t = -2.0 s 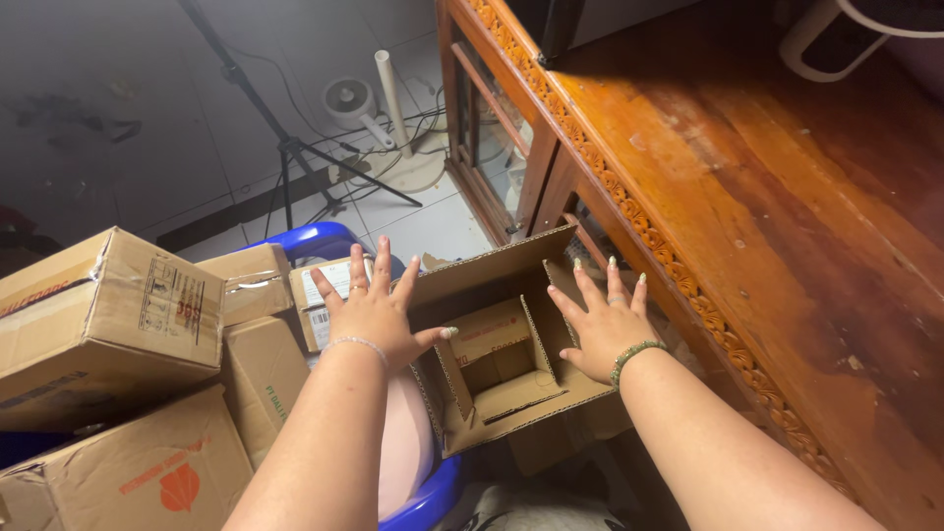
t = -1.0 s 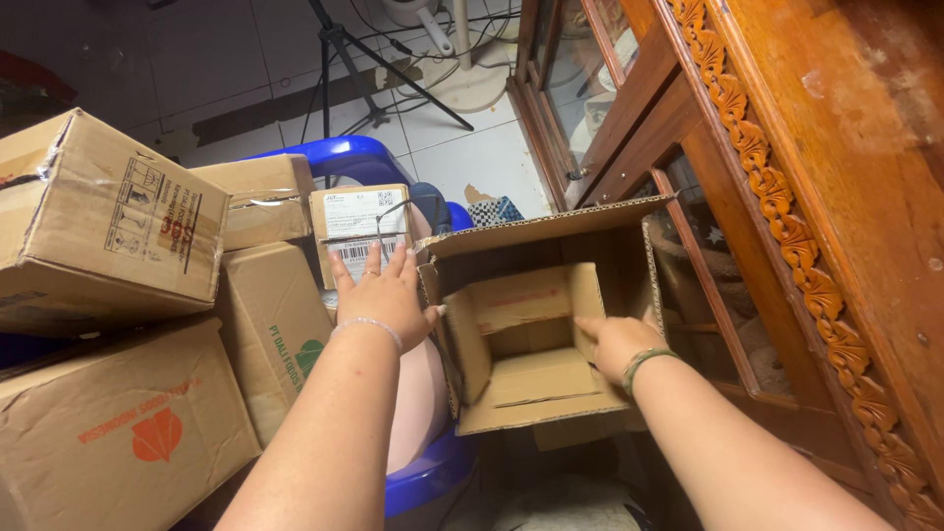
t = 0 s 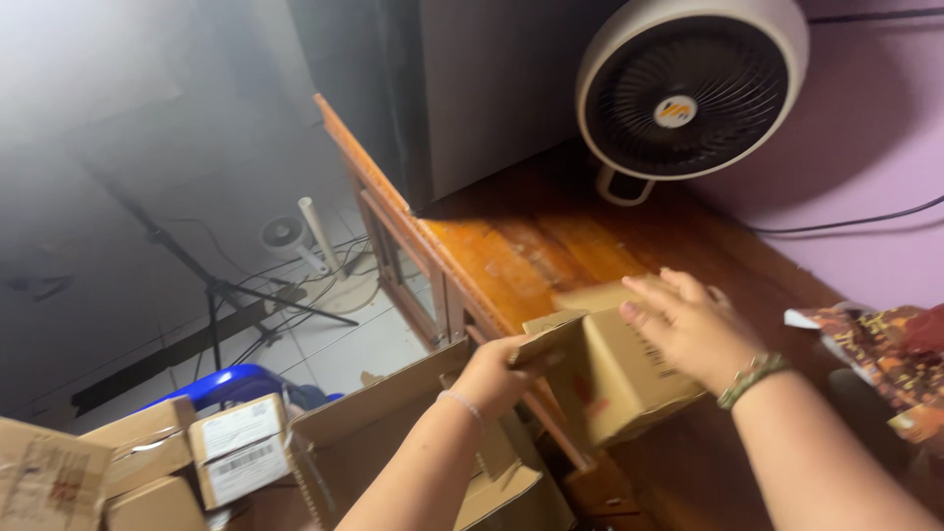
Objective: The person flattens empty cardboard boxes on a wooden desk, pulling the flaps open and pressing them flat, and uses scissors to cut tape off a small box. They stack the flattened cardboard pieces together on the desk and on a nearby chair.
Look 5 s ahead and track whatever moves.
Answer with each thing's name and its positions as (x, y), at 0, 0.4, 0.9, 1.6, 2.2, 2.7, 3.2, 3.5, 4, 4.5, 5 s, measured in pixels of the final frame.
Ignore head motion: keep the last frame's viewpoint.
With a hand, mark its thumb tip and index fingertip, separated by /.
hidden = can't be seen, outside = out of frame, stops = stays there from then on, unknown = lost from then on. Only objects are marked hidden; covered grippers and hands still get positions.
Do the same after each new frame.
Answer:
small cardboard box with red logo: (619, 361) (606, 326) (610, 322) (615, 299) (604, 277) (611, 303) (588, 294) (535, 300) (618, 294) (650, 359) (649, 374)
short strip of clear tape: hidden hidden hidden hidden hidden (648, 284) (660, 308) (804, 362) (727, 391) (711, 277) (662, 264)
left hand: (556, 359)/(555, 344) (605, 342)/(573, 274) (598, 343)/(570, 264) (583, 311)/(597, 251) (595, 299)/(598, 274) (612, 303)/(607, 290) (514, 233)/(504, 250) (469, 239)/(464, 254) (492, 238)/(513, 293) (613, 416)/(606, 290) (663, 283)/(659, 295)
right hand: (621, 307)/(628, 274) (607, 299)/(620, 252) (632, 347)/(613, 265) (629, 344)/(625, 320) (628, 325)/(621, 316) (654, 303)/(642, 289) (724, 281)/(708, 290) (847, 222)/(813, 242) (673, 262)/(685, 279) (716, 246)/(711, 255) (680, 265)/(676, 231)

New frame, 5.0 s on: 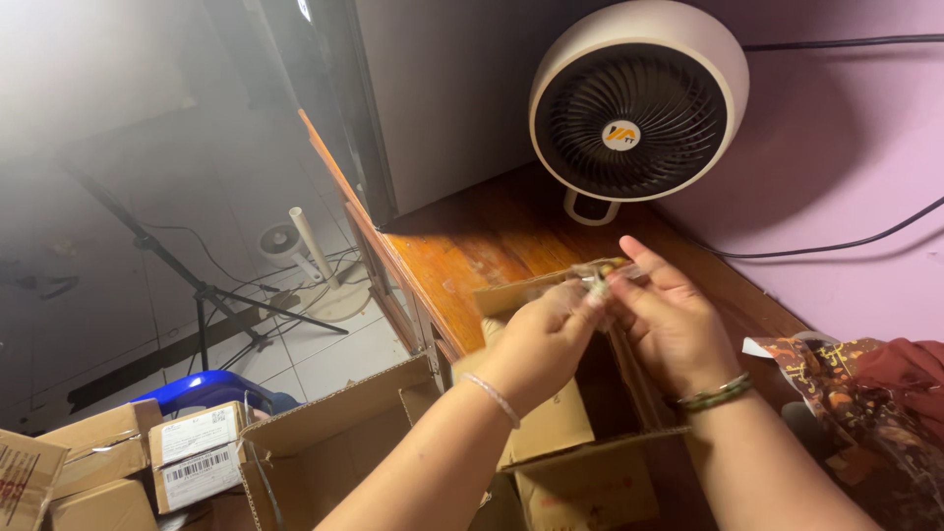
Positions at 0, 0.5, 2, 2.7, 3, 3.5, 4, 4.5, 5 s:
small cardboard box with red logo: (578, 398) (578, 398) (561, 396) (541, 370) (499, 342) (516, 291) (565, 294) (493, 263) (558, 270)
short strip of clear tape: (597, 280) (591, 288) (716, 334) stops
left hand: (600, 299)/(602, 311) (582, 283)/(599, 270) (591, 330)/(587, 259) (468, 293)/(440, 237) (425, 247)/(420, 219) (337, 221)/(431, 210) (519, 330)/(513, 316) (435, 301)/(440, 316) (485, 300)/(490, 306)
right hand: (628, 282)/(629, 246) (600, 291)/(595, 268) (612, 349)/(617, 343) (615, 389)/(595, 367) (656, 417)/(594, 370) (573, 371)/(573, 353) (547, 239)/(553, 229) (598, 282)/(615, 216) (651, 253)/(621, 231)

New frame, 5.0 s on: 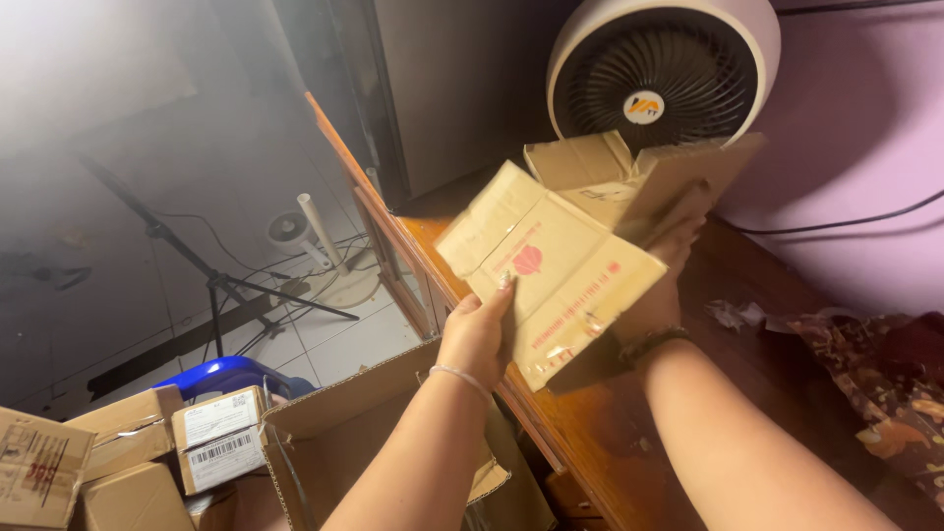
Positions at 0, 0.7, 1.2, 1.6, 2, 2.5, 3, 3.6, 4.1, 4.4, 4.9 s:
small cardboard box with red logo: (575, 251) (534, 307) (512, 302) (480, 248) (476, 234) stops
large cardboard box with green logo: (376, 442) (376, 442) (376, 442) (376, 442) (376, 442) (376, 442) (376, 442) (376, 442) (376, 442) (325, 441) (144, 508)
round white desk fan with black grille: (658, 86) (658, 86) (658, 86) (658, 86) (661, 83) (664, 57) (680, 34) (667, 49) (678, 33) stops
left hand: (501, 282)/(506, 288) (440, 292)/(448, 291) (437, 316)/(416, 289) (473, 317)/(439, 288) (528, 125)/(506, 115) (570, 55)/(545, 69) (582, 6)/(549, 59) (572, 60)/(546, 68) (377, 410)/(360, 419) (264, 467)/(269, 465) (190, 490)/(221, 481)
right hand: (670, 232)/(639, 211) (642, 317)/(635, 317) (580, 345)/(598, 312) (597, 239)/(642, 211) (722, 149)/(720, 161) (793, 81)/(743, 94) (812, 21)/(742, 81) (801, 90)/(771, 112) (445, 491)/(447, 481) (435, 517)/(437, 508) (366, 480)/(361, 468)

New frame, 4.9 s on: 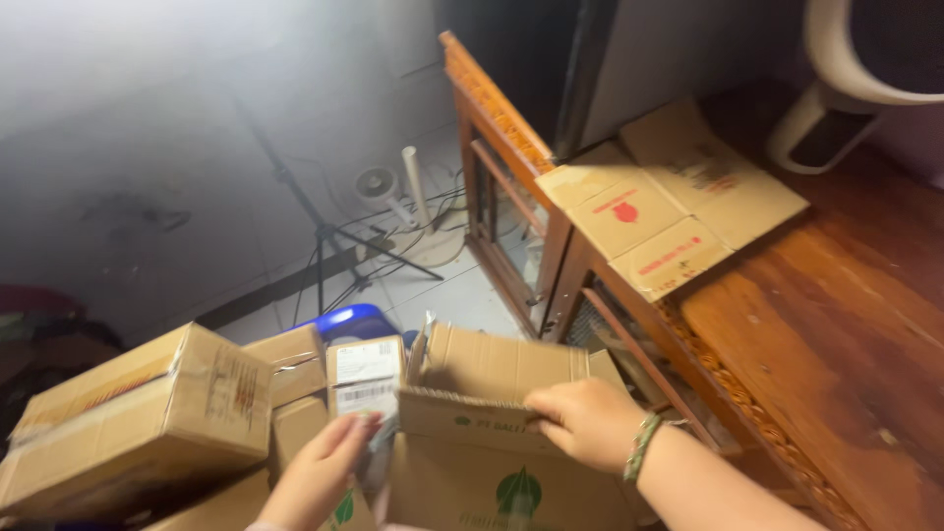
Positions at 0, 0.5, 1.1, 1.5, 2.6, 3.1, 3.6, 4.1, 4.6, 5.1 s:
large cardboard box with green logo: (509, 442) (679, 301) outside outside outside outside outside outside outside outside
long black plastic strap: hidden (652, 177) outside (931, 194) outside outside outside outside outside outside
left hand: (360, 425)/(378, 420) (458, 334)/(493, 317) (861, 336)/(831, 288) (893, 230)/outside outside outside outside outside outside outside
right hand: (545, 436)/(537, 424) outside outside outside outside outside outside outside outside outside

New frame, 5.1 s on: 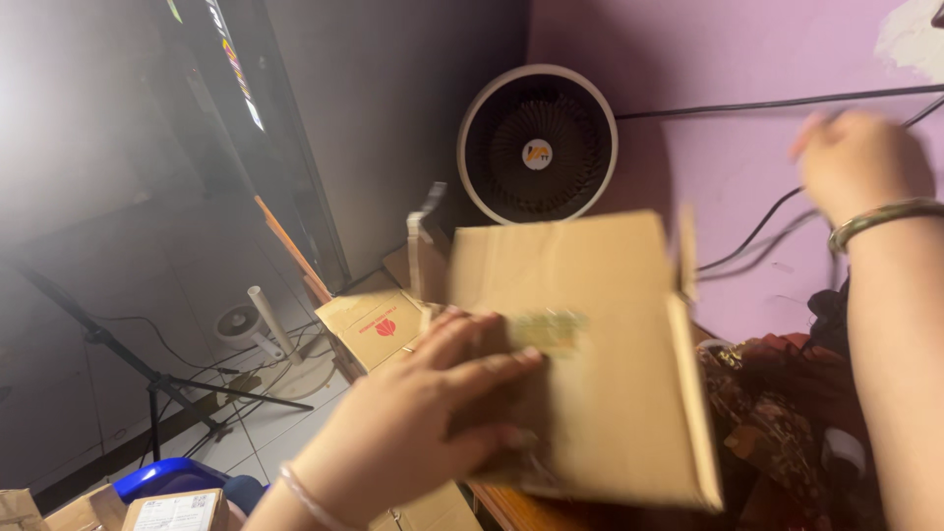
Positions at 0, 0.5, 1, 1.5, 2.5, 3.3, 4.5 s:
large cardboard box with green logo: (568, 354) (540, 322) (494, 321) (577, 347) (565, 341) (551, 352) (556, 441)
long black plastic strap: (699, 219) (721, 193) stops
long strip of clear tape: (570, 427) (566, 413) (531, 425) (585, 405) (597, 388) (620, 377) hidden
left hand: (518, 436)/(538, 351) (511, 380)/(512, 302) (457, 396)/(456, 311) (535, 392)/(544, 298) (550, 346)/(562, 311) (405, 241)/(401, 250) (520, 398)/(500, 343)
right hand: (805, 129)/(815, 166) (614, 248)/(623, 237) (582, 337)/(601, 306) (631, 372)/(614, 260) (599, 389)/(638, 378) (725, 344)/(720, 356) (529, 457)/(545, 439)

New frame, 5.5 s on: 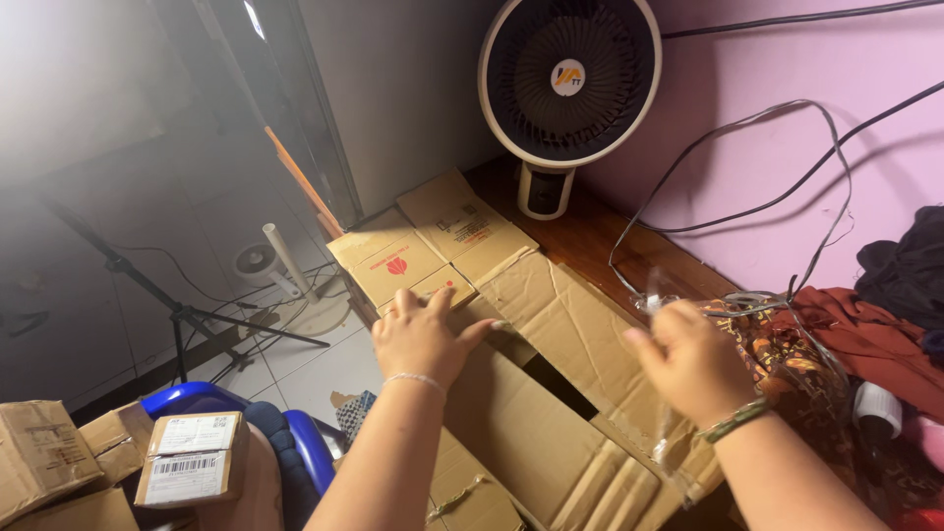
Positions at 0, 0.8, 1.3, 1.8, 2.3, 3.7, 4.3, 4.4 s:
large cardboard box with green logo: (553, 391) (495, 397) (490, 394) (500, 389) (489, 386) (489, 386) (489, 386) (482, 382)
long strip of clear tape: (664, 376) (699, 376) (649, 341) (758, 292) (598, 356) (710, 219) (655, 262) (655, 262)
left hand: (499, 324)/(453, 284) (566, 411)/(526, 288) (584, 401)/(556, 297) (587, 379)/(594, 315) (593, 346)/(571, 267) (545, 306)/(586, 329) (496, 295)/(525, 306) (481, 296)/(493, 307)
right hand: (631, 333)/(670, 341) (731, 271)/(758, 311) (637, 401)/(663, 338) (805, 270)/(807, 259) (613, 321)/(604, 304) (716, 224)/(730, 216) (569, 341)/(554, 309) (561, 377)/(536, 320)

